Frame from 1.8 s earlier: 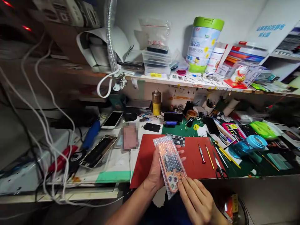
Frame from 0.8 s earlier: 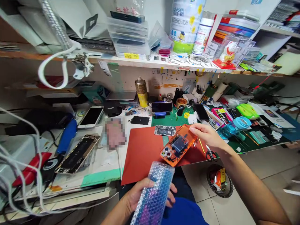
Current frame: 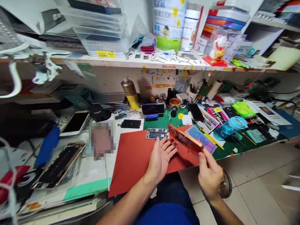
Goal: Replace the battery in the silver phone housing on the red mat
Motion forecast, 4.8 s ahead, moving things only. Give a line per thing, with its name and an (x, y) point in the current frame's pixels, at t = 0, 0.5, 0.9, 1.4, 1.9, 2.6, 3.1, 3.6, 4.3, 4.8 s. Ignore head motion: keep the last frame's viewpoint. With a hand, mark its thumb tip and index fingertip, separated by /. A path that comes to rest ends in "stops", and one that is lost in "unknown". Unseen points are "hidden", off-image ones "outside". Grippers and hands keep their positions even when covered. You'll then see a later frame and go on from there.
orange phone housing: (186, 139) (116, 163) (108, 157) (108, 155) (109, 158) stops
black smartphone with white charging cable: (101, 141) (101, 141) (101, 141) (101, 141) (100, 138) (92, 146) (111, 187) (136, 186) stops
silver phone housing with battery: (157, 134) (157, 134) (157, 134) (157, 134) (155, 135) (158, 135) (163, 138) stops
left hand: (161, 136)/(170, 135) (121, 154)/(139, 148) (118, 157)/(134, 151) (105, 189)/(117, 182) (112, 140)/(90, 138) (97, 144)/(80, 139) (95, 191)/(107, 172) (120, 187)/(131, 168) (121, 184)/(133, 168) (121, 184)/(133, 169)
right hand: (197, 155)/(197, 145) (138, 183)/(149, 160) (131, 176)/(141, 160) (129, 180)/(138, 164) (158, 140)/(157, 128) (162, 141)/(159, 128) (168, 142)/(164, 132) (151, 176)/(151, 168) (140, 186)/(141, 171) (142, 190)/(142, 171)

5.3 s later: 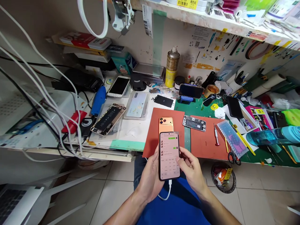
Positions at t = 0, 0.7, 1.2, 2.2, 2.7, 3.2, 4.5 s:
black smartphone with white charging cable: (169, 156) (169, 156) (170, 155) (170, 153) (169, 153) (168, 152) (178, 159)
left hand: (159, 150)/(166, 141) (159, 149)/(166, 141) (160, 149)/(168, 142) (161, 148)/(168, 140) (160, 147)/(172, 143) (158, 145)/(173, 144) (169, 151)/(183, 148)
right hand: (176, 157)/(173, 146) (178, 157)/(174, 146) (181, 156)/(175, 145) (172, 157)/(172, 146) (177, 157)/(174, 142) (176, 162)/(175, 144) (187, 172)/(184, 149)

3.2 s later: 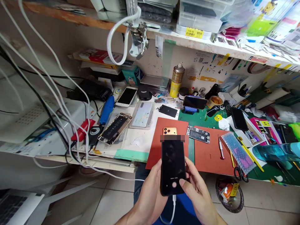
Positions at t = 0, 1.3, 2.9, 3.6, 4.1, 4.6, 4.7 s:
orange phone housing: (170, 131) (170, 131) (171, 138) (170, 131) stops
black smartphone with white charging cable: (173, 166) (183, 174) (154, 167) (174, 169) (186, 173) (185, 169) (183, 168)
left hand: (163, 158)/(179, 157) (175, 166)/(188, 162) (146, 160)/(159, 154) (165, 161)/(178, 156) (177, 163)/(189, 161) (176, 161)/(189, 160) (176, 160)/(189, 159)
right hand: (181, 177)/(180, 157) (193, 189)/(189, 163) (171, 157)/(173, 145) (189, 179)/(183, 162) (198, 186)/(190, 164) (190, 184)/(188, 161) (186, 184)/(187, 160)

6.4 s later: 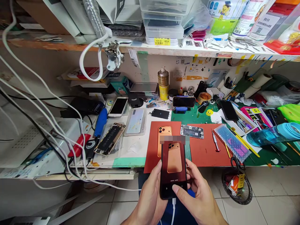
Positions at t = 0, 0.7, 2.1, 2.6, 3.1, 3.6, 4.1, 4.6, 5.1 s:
black smartphone with white charging cable: (173, 167) (173, 167) (172, 166) (172, 165) (171, 165) (170, 162) (169, 161) (164, 160) (162, 160)
left hand: (163, 161)/(176, 157) (164, 161)/(176, 155) (163, 159)/(175, 153) (163, 159)/(175, 154) (163, 158)/(175, 156) (163, 156)/(177, 155) (162, 156)/(174, 155) (158, 155)/(168, 152) (160, 157)/(163, 152)
right hand: (174, 184)/(181, 160) (175, 183)/(180, 159) (183, 184)/(182, 159) (184, 182)/(182, 158) (184, 182)/(180, 157) (179, 179)/(180, 155) (177, 178)/(178, 154) (168, 178)/(172, 155) (165, 178)/(169, 155)

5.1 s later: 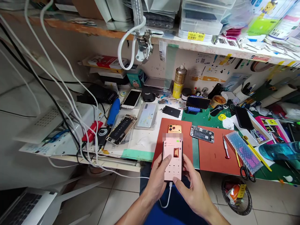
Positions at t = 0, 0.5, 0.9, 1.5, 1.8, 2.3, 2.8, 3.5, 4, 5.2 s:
orange phone housing: (174, 129) (174, 129) (174, 129) (174, 129) (174, 129) (174, 129) (174, 129) (174, 129) (174, 129) (173, 139)
black smartphone with white charging cable: (172, 157) (176, 159) (176, 159) (170, 158) (170, 159) (171, 159) (174, 160) (163, 152) (147, 120) (148, 115)
left hand: (172, 154)/(174, 150) (176, 156)/(176, 151) (168, 152)/(177, 153) (164, 154)/(173, 152) (162, 155)/(172, 152) (164, 155)/(173, 152) (166, 156)/(175, 152) (157, 146)/(166, 144) (153, 137)/(144, 124) (166, 148)/(164, 139)
right hand: (175, 177)/(179, 154) (178, 178)/(182, 155) (178, 177)/(181, 154) (172, 180)/(177, 153) (171, 179)/(176, 154) (173, 175)/(176, 154) (173, 163)/(174, 152) (174, 148)/(167, 146) (150, 115)/(150, 119) (173, 150)/(181, 143)

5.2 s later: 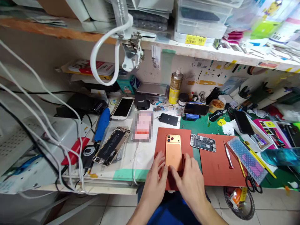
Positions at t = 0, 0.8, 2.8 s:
bubble wrap pouch: (248, 159) (248, 159) (177, 201)
orange phone housing: (173, 153) (189, 159) (205, 186)
left hand: (166, 165)/(163, 153) (166, 155)/(168, 148) (176, 194)/(176, 206)
right hand: (174, 165)/(182, 156) (196, 162)/(184, 156) (200, 177)/(194, 175)

